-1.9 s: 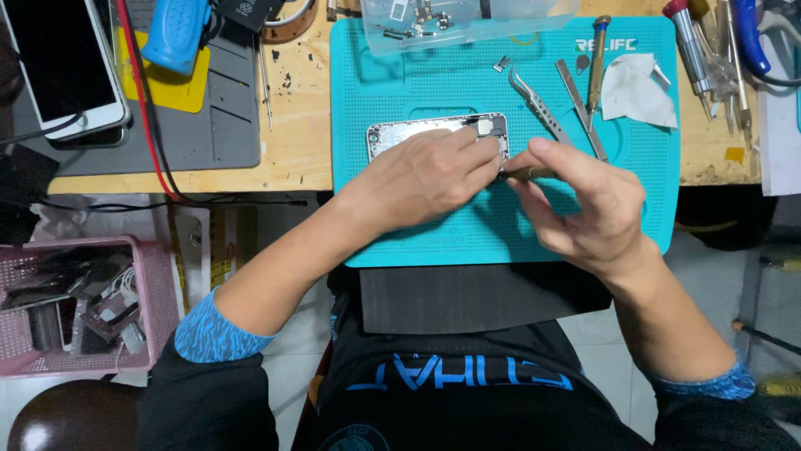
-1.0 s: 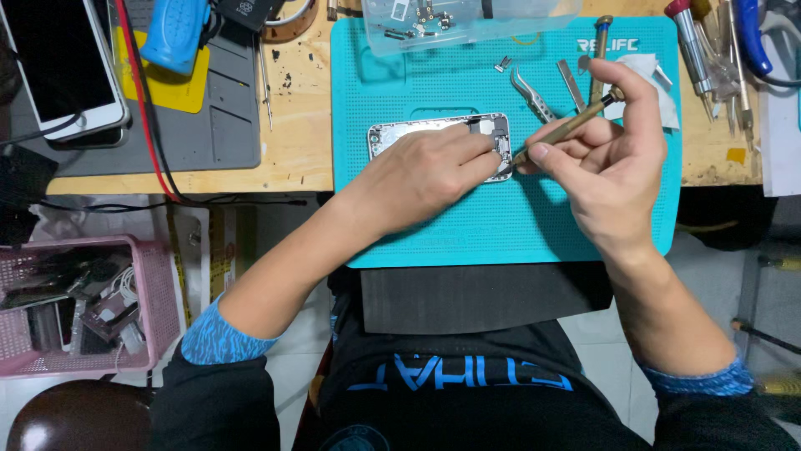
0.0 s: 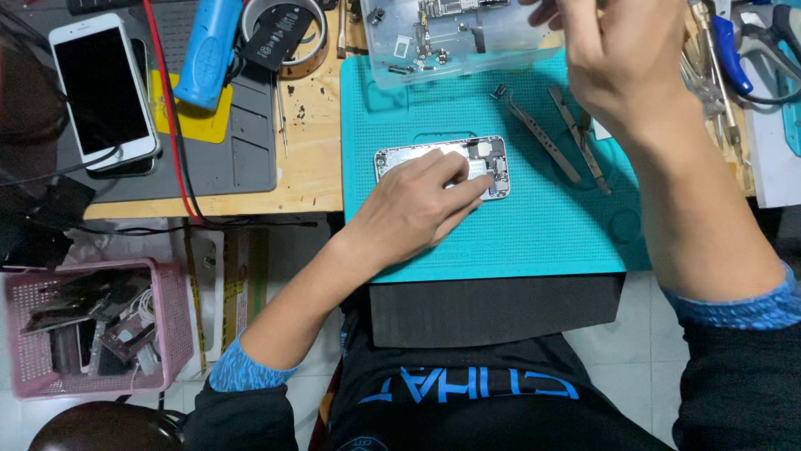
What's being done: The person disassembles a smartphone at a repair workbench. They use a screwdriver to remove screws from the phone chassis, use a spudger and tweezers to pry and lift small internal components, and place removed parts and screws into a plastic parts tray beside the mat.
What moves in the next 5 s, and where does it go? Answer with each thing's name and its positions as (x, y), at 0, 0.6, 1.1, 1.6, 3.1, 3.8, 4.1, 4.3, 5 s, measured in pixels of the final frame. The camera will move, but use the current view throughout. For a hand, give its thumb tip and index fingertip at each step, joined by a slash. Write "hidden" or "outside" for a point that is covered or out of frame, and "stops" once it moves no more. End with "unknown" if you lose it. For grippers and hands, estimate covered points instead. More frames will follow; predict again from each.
brass precision screwdriver: (603, 58) (610, 91) (596, 108) (558, 138) (519, 143) (512, 132) (505, 133) (509, 132) (513, 134)
right hand: outside/(547, 3) (580, 104)/(583, 97) (565, 122)/(569, 110) (537, 148)/(552, 122) (504, 152)/(505, 119) (492, 144)/(502, 88) (491, 153)/(487, 99) (495, 147)/(496, 89) (499, 150)/(500, 90)

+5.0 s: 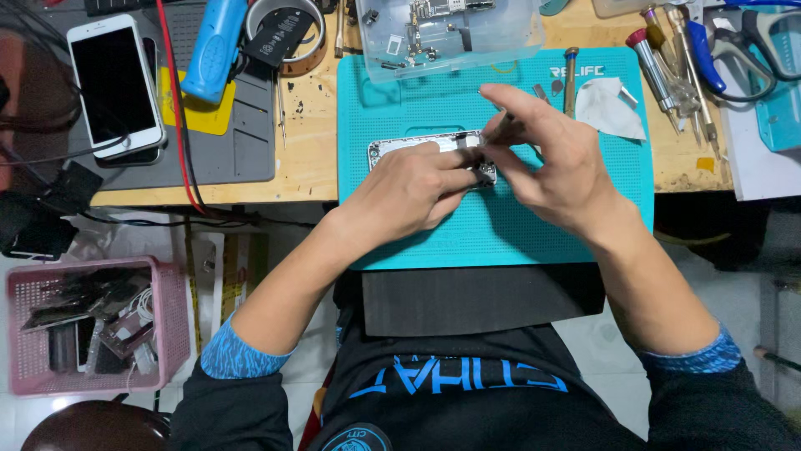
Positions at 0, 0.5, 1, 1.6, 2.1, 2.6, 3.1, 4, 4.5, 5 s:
brass precision screwdriver: (499, 129) (501, 133) (545, 127) hidden hidden (525, 22) (493, 2) outside outside outside
phone logic board: (446, 6) (446, 6) (446, 6) (446, 6) (446, 6) (446, 6) (446, 6) (446, 6) (453, 8) outside
left hand: (460, 197)/(474, 180) (463, 201)/(478, 182) (463, 209)/(486, 184) (467, 215)/(484, 189) (471, 218)/(487, 194) (476, 216)/(490, 195) (473, 211)/(489, 191) (452, 124)/(450, 104) (432, 30)/(425, 10) (407, 21)/outside
right hand: (488, 146)/(486, 86) (491, 155)/(497, 92) (523, 151)/(576, 72) (588, 70)/outside (550, 60)/(559, 7) (535, 49)/(536, 18) (541, 3)/outside outside outside outside

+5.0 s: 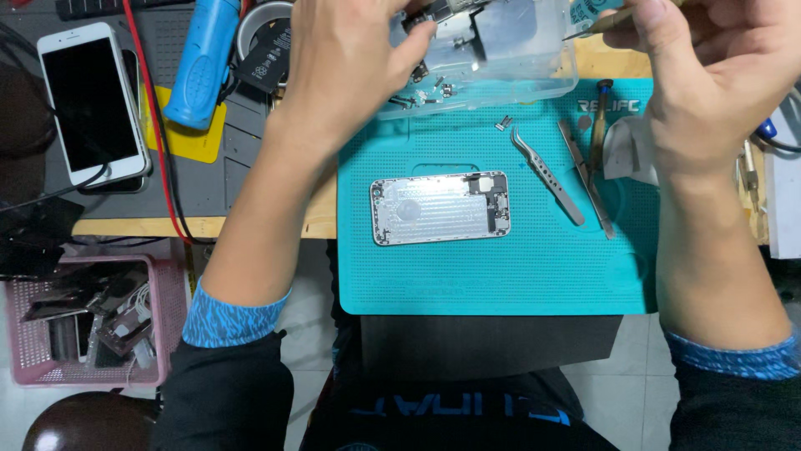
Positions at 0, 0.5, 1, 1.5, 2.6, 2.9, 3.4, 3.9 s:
brass precision screwdriver: (616, 19) (608, 17) (606, 11) (623, 10) (561, 18) (542, 33) (506, 35) (563, 35)
phone logic board: (436, 15) (388, 26) (389, 29) (397, 37) hidden hidden hidden (384, 32)
left hand: (420, 34)/(412, 5) (364, 46)/(359, 29) (365, 48)/(362, 29) (377, 43)/(392, 19) (431, 85)/(433, 72) (424, 77)/(443, 59) (416, 69)/(432, 52) (451, 116)/(451, 79)
right hand: (654, 26)/(653, 15) (640, 28)/(640, 18) (637, 24)/(636, 13) (640, 27)/(639, 17) (574, 34)/(574, 25) (529, 46)/(536, 37) (492, 50)/(492, 43) (559, 35)/(567, 33)

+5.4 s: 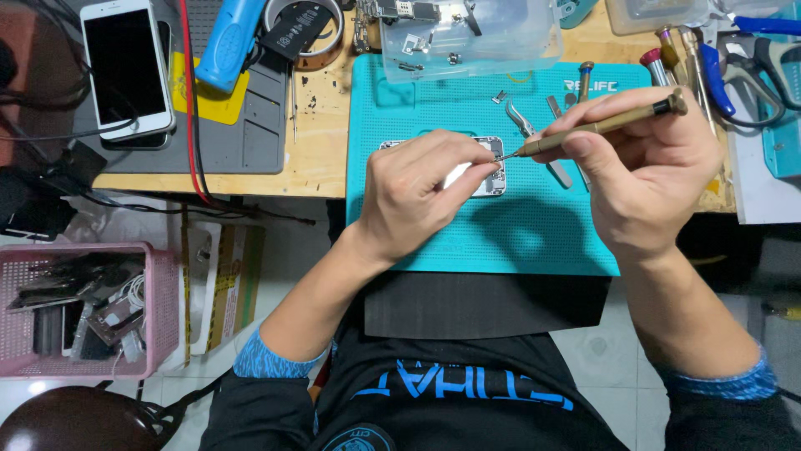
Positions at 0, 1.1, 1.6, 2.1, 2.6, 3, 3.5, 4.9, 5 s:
brass precision screwdriver: (591, 130) (589, 135) (587, 136) (571, 126) (585, 120) (586, 113) (542, 130) (509, 137) (511, 135)
left hand: (491, 165)/(484, 157) (491, 163)/(484, 157) (491, 163)/(484, 157) (488, 155)/(480, 149) (475, 171)/(463, 142) (475, 194)/(470, 162) (480, 204)/(486, 177) (475, 198)/(479, 177) (475, 199)/(477, 177)
right hand: (577, 131)/(595, 117) (568, 134)/(592, 119) (561, 139)/(583, 127) (548, 124)/(567, 119) (563, 119)/(575, 114) (566, 112)/(586, 98) (528, 139)/(559, 90) (504, 148)/(503, 101) (502, 143)/(505, 96)

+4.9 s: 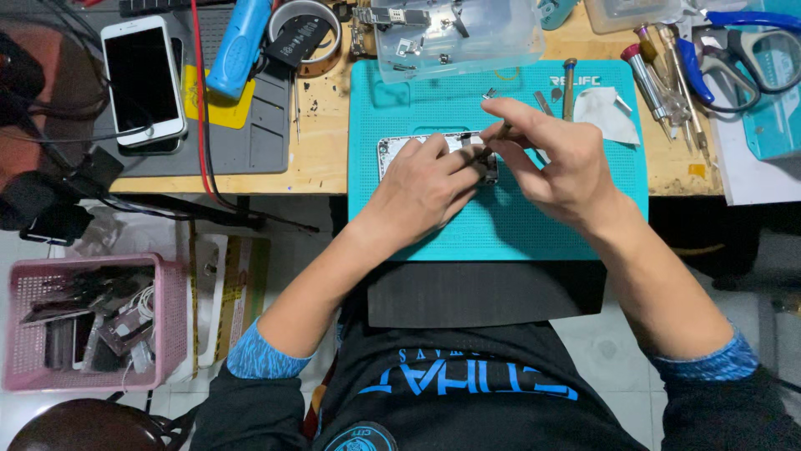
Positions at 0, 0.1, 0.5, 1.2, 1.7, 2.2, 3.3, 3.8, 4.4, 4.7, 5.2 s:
brass precision screwdriver: (501, 132) (502, 130) (498, 127) (504, 126) (488, 129) (496, 126) (496, 129) (494, 128) (500, 129) (547, 101) (590, 71)
right hand: (497, 143)/(493, 97) (495, 139)/(495, 93) (501, 140)/(496, 92) (499, 139)/(496, 91) (493, 144)/(476, 99) (501, 139)/(488, 94) (498, 145)/(487, 102) (498, 146)/(486, 96) (502, 143)/(496, 90) (538, 119)/(585, 49) (582, 76)/(599, 54)

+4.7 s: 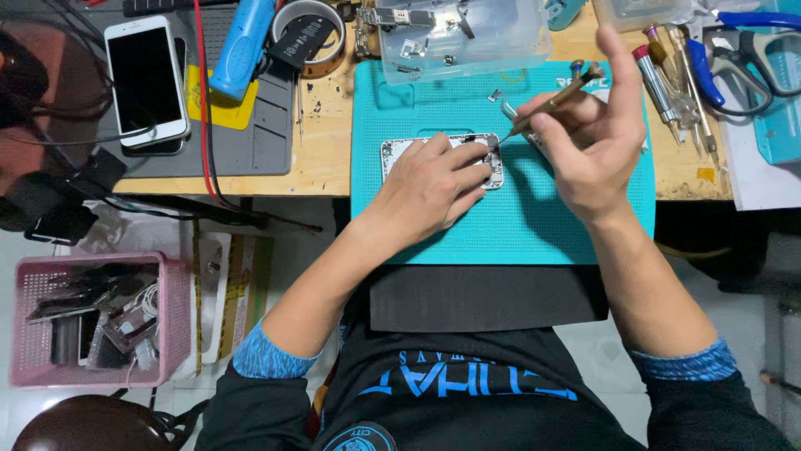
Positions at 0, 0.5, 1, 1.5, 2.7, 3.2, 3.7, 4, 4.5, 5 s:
brass precision screwdriver: (553, 103) (597, 72) (608, 45) (597, 7) outside outside (551, 3) (542, 16) (532, 10) (561, 6)
left hand: (479, 196)/(485, 173) (482, 201)/(484, 176) (447, 97)/(438, 87) (450, 51)/(457, 37) (412, 47)/(416, 29) (437, 68)/(447, 51) (442, 50)/(448, 39) (458, 53)/(461, 44) (460, 65)/(470, 46) (454, 60)/(461, 51)
right hand: (543, 121)/(593, 51) (589, 77)/(607, 55) (590, 54)/(612, 39) (605, 21)/outside (521, 3)/outside (522, 11)/outside (543, 18)/outside (539, 31)/outside (527, 25)/outside (554, 22)/outside

